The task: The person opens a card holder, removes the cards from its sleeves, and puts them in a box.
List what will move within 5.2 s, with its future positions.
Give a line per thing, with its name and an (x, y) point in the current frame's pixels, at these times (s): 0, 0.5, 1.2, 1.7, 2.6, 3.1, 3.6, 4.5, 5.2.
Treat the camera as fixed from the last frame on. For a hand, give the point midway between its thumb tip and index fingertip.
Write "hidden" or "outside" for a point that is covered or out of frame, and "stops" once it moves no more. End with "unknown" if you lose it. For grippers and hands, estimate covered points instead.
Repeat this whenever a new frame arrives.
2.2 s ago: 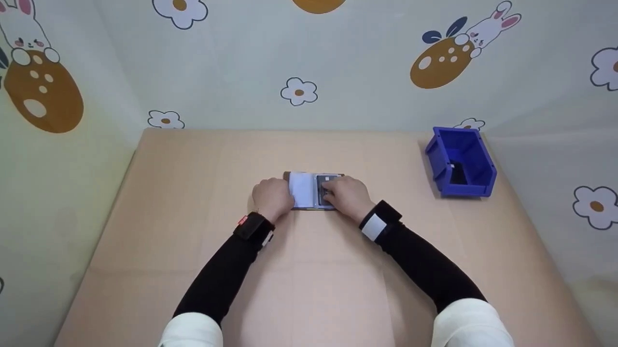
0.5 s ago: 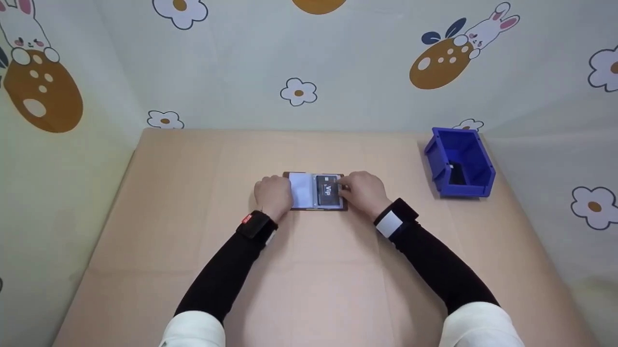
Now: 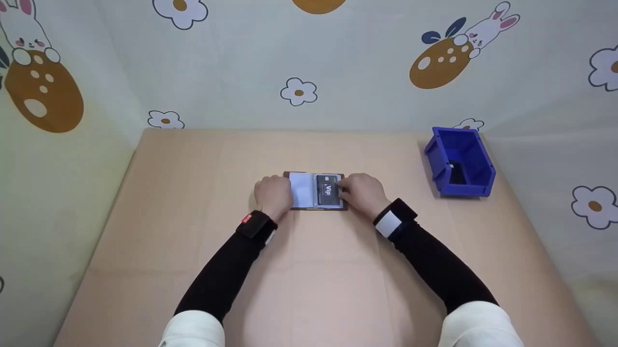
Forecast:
black VIP card: (327, 190) (327, 190) (327, 190) (327, 190) (328, 191) (327, 190) (326, 190) (318, 189) (311, 187)
left hand: (281, 195) (280, 194) (280, 195) (296, 193) (307, 199) (309, 200) (309, 200) (299, 200) (291, 197)

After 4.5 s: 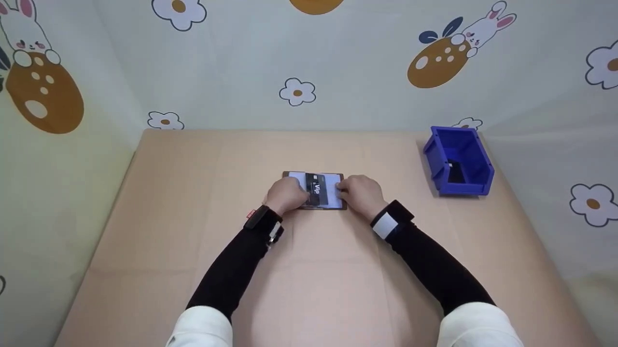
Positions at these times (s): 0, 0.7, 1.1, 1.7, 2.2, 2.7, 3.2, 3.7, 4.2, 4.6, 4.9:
black VIP card: (317, 189) (310, 187) (309, 179) (316, 168) (316, 168) (321, 171) (322, 172) (333, 171) (377, 162) (427, 148) (460, 144)
left hand: (298, 200) (290, 197) (289, 191) (293, 182) (296, 182) (301, 186) (301, 188) (297, 187) (284, 195) stops
right hand: (334, 193) (333, 193) (333, 194) (334, 193) (337, 178) (328, 179) (329, 180) (342, 178) (385, 170) (434, 157) (465, 155)

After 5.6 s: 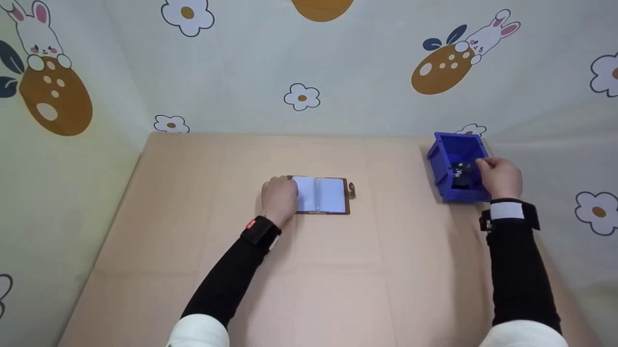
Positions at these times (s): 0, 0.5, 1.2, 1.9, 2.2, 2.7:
right hand: (477, 162) (437, 156) (366, 173) (337, 198) stops

